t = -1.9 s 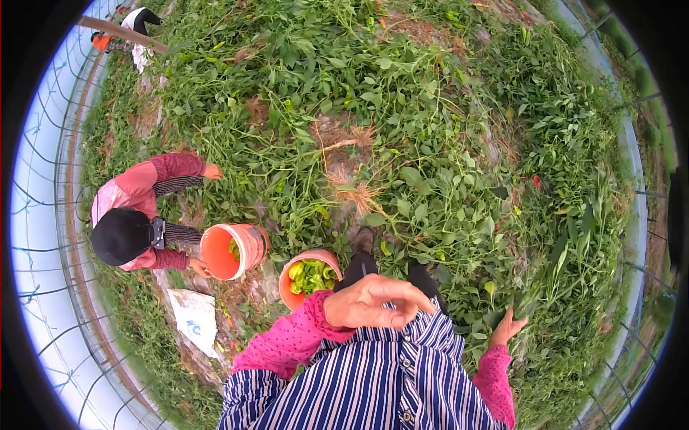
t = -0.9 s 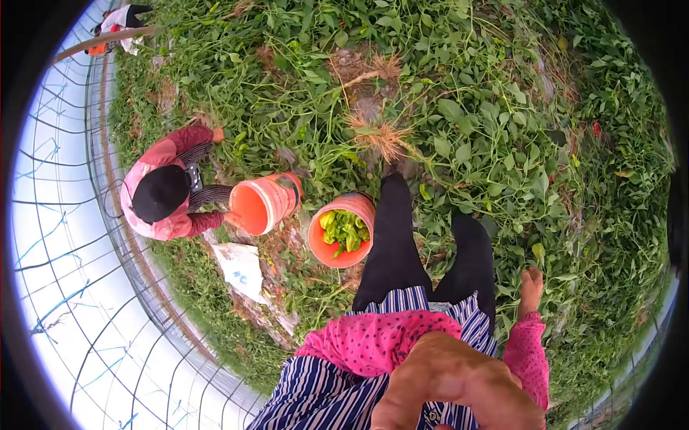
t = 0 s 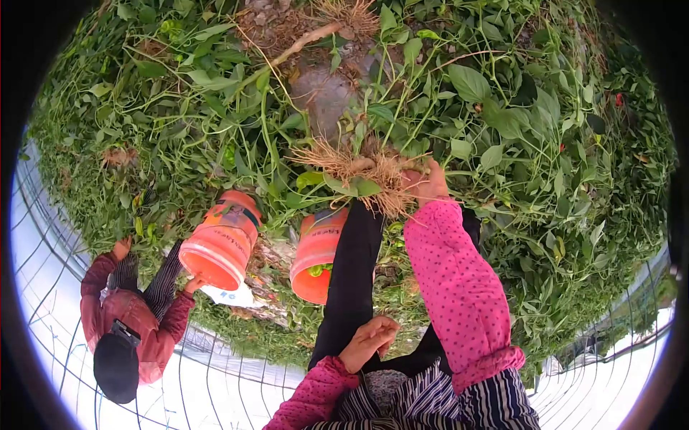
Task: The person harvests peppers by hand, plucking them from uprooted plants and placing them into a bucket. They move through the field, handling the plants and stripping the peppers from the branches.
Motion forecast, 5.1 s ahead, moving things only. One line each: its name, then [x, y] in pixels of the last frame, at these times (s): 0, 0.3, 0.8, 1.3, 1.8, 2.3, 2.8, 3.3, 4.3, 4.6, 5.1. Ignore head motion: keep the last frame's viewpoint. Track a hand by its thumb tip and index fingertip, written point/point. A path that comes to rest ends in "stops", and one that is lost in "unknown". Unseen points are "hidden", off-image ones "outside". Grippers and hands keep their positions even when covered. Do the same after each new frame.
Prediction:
uprooted leafy pepper plant: [495, 140] [510, 144] [587, 229] [604, 335] [572, 318] [571, 327] [565, 321] [566, 314] hidden hidden hidden
uprooted pepper plant with long forked stem: [215, 102] [215, 102] [215, 102] [215, 102] [215, 102] [215, 102] [215, 102] [215, 102] [232, 114] [249, 106] [256, 130]
left hand: [392, 330]/[397, 330] [362, 316]/[370, 316] [379, 316]/[386, 315] [413, 319]/[416, 320] [504, 335]/[505, 327] [487, 345]/[491, 334] [503, 407]/[517, 392] [458, 342]/[453, 331] [304, 259]/[308, 253] [305, 225]/[311, 218] [283, 216]/[291, 212]
right hand: [430, 158]/[416, 162] [470, 193]/[453, 191] [578, 324]/[575, 325] [521, 360]/[525, 362] [479, 329]/[487, 322] [466, 341]/[470, 336] [472, 358]/[469, 354] [474, 344]/[466, 344] [299, 47]/[287, 27] [310, 73]/[299, 47] [317, 143]/[319, 129]

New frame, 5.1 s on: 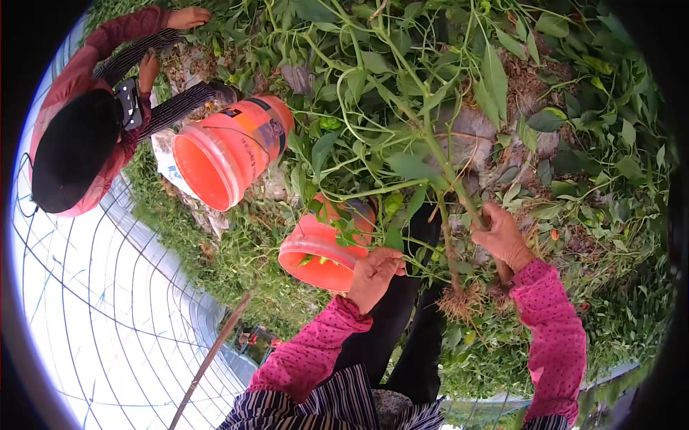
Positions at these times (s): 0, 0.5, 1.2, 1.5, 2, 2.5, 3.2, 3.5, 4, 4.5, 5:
uprooted pepper plant with long forked stem: [398, 107] [387, 124] [503, 252] [557, 350] [442, 390] [426, 348] [426, 348] [426, 348] [426, 348] hidden hidden
left hand: [399, 261]/[403, 258] [376, 246]/[382, 243] [405, 413]/[418, 387] outside/[445, 421] [409, 422]/[412, 416] [415, 403]/[416, 398] [417, 405]/[419, 400] [394, 380]/[397, 375] [333, 355]/[339, 348] [359, 373]/[370, 360] [430, 415]/[429, 410]
right hand: [473, 234]/[483, 224] [423, 237]/[418, 233] outside outside [348, 415]/[355, 421] [342, 372]/[343, 366] [371, 379]/[372, 372] [400, 390]/[401, 383] [403, 422]/[415, 416] [419, 418]/[431, 411] [530, 402]/[527, 396]

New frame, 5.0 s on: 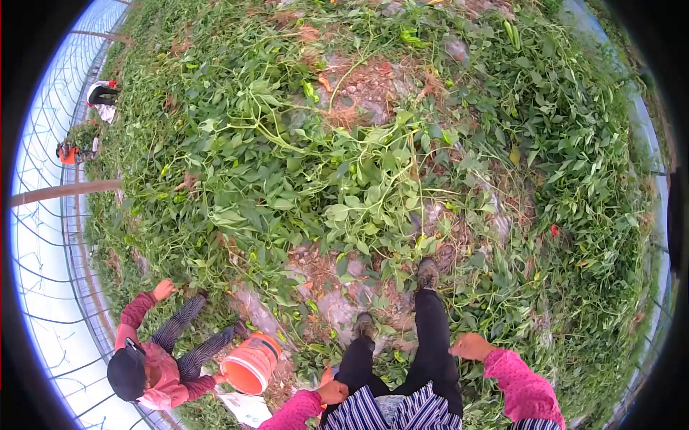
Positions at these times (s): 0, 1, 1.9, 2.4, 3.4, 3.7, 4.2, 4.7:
uprooted plant bearing green peppers: [377, 188] [399, 220] [436, 252] [438, 251] [436, 254] [435, 254] [439, 251] [436, 258]
long green pepper: hidden hidden [455, 210] [455, 210] [449, 213] [444, 214] [459, 203] [399, 267]
left hand: [341, 399]/[345, 399] [331, 241]/[329, 229] [427, 280]/[417, 262] [429, 280]/[421, 256] [429, 280]/[420, 261] [431, 283]/[421, 265] [435, 266]/[425, 255] [404, 252]/[403, 250]
right hand: [449, 353]/[458, 351] [432, 275]/[431, 282] [467, 269]/[468, 266] [446, 214]/[456, 211] [447, 221]/[453, 215] [449, 224]/[452, 213] [446, 212]/[449, 208] [427, 218]/[426, 215]

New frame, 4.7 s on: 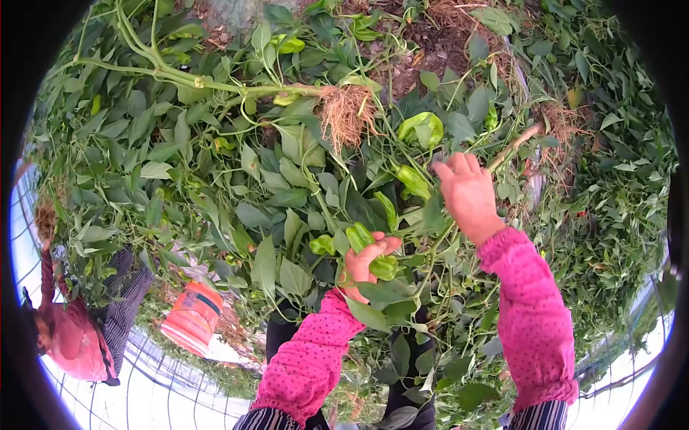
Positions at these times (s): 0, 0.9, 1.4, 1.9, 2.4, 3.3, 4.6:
long green pepper: [368, 249] [373, 246] [370, 323] [188, 332] [313, 327] [325, 313] [247, 373]
plump light green pepper: [421, 129] [441, 292] [386, 366] [450, 304] [319, 308] [308, 294] [231, 392]
tapered light green pepper: [413, 181] [413, 181] [413, 181] [413, 181] [413, 181] hidden outside
left hand: [381, 244]/[379, 234] [365, 243]/[374, 233] [362, 328]/[382, 330] [196, 332]/[183, 320] [287, 324]/[309, 321] [303, 323]/[318, 315] [201, 394]/[224, 394]
right hand: [446, 180]/[442, 170] [481, 269]/[480, 293] [400, 356]/[400, 359] [476, 326]/[468, 341] [339, 350]/[342, 344] [392, 165]/[395, 158] outside

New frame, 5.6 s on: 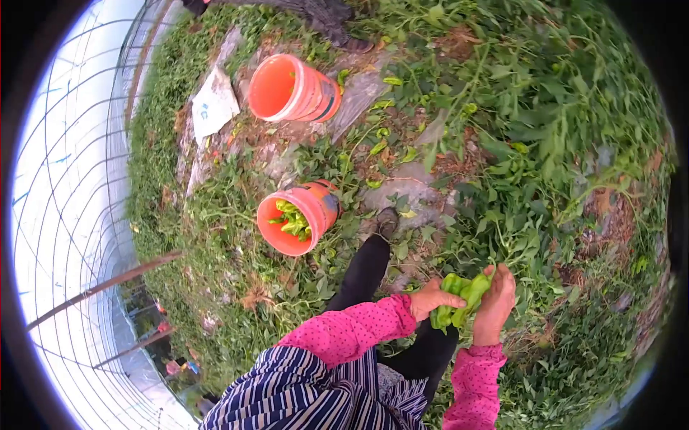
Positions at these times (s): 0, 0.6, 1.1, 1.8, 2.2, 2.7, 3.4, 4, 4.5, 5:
orange bucket of green peppers: [297, 218] [265, 206] [294, 212] [279, 187] [338, 118] [438, 20] [452, 48] stops
uprooted plant bearing green peppers: [496, 300] [496, 300] [496, 300] [496, 300] [496, 300] [496, 300] [496, 300] [461, 315] [476, 304] [501, 290]
left hand: [462, 305]/[469, 289] [274, 223]/[275, 231] [314, 241]/[321, 239] [274, 214]/[283, 211] [301, 146]/[309, 147] [400, 37]/[403, 41] [434, 74]/[428, 85] [492, 209]/[501, 214] [477, 190]/[481, 194] [473, 172]/[479, 176]
right hand: [510, 273]/[500, 267] [370, 229]/[370, 231] [382, 259]/[379, 262] [412, 261]/[406, 263] [438, 285]/[448, 285] [445, 310]/[450, 311] [541, 210]/[548, 214] [421, 328]/[428, 329] [445, 292]/[448, 294] [505, 234]/[509, 235]

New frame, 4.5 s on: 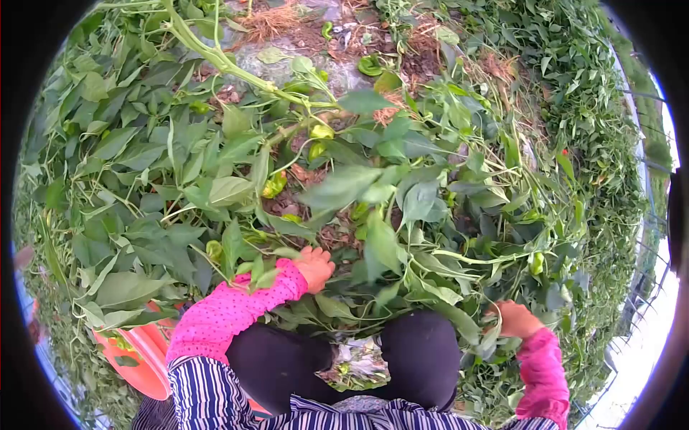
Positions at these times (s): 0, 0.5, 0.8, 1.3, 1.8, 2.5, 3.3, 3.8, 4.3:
uprooted plant bearing green peppers: [501, 236] [485, 211] stops
uprooted pepper plant with sparse leaves: [221, 62] [221, 62] [221, 62] [221, 62] [221, 62] [221, 62] [221, 62] [226, 103] [244, 132]
small yellow-green pepper: hidden hidden hidden hidden hidden hidden [262, 262] [331, 228] [378, 221]
left hand: [317, 282]/[323, 268] [289, 304]/[294, 287] [294, 289]/[306, 269] [257, 291]/[267, 276] [292, 276]/[298, 262] [314, 218]/[313, 209] [280, 282]/[277, 256] [348, 252]/[347, 221] [376, 240]/[381, 213]
right hand: [488, 332]/[490, 317] [382, 198]/[382, 187] [399, 258]/[401, 239] [319, 131]/[328, 122] [284, 137]/[291, 120] [330, 258]/[333, 247] [329, 102]/[322, 96] [386, 171]/[397, 168] [380, 223]/[373, 209]

